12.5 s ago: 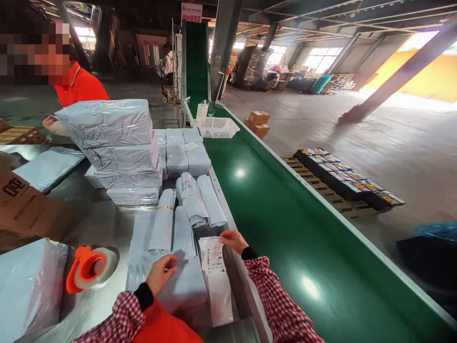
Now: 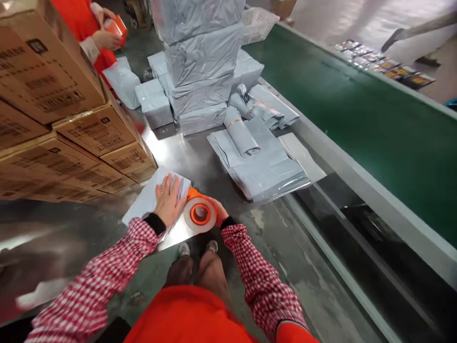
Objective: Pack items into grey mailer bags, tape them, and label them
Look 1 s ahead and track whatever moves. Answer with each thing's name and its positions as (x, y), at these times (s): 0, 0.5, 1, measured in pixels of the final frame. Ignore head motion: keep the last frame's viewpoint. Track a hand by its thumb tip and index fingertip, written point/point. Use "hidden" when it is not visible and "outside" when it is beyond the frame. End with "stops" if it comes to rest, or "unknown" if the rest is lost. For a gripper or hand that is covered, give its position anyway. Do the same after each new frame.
orange tape dispenser: (199, 212) (195, 214) (209, 216)
grey mailer parcel: (154, 199) (158, 198) (166, 185)
left hand: (181, 201)/(176, 184) (166, 235)/(172, 213) (194, 202)/(186, 182)
right hand: (207, 200)/(199, 201) (200, 200)/(194, 200) (217, 206)/(207, 204)

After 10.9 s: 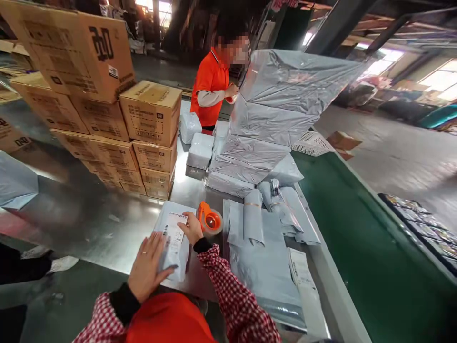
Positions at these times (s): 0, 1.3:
grey mailer parcel: (172, 240) (154, 250)
white shipping label: (172, 239) (159, 244)
left hand: (169, 267)/(164, 240) (132, 261)/(112, 247)

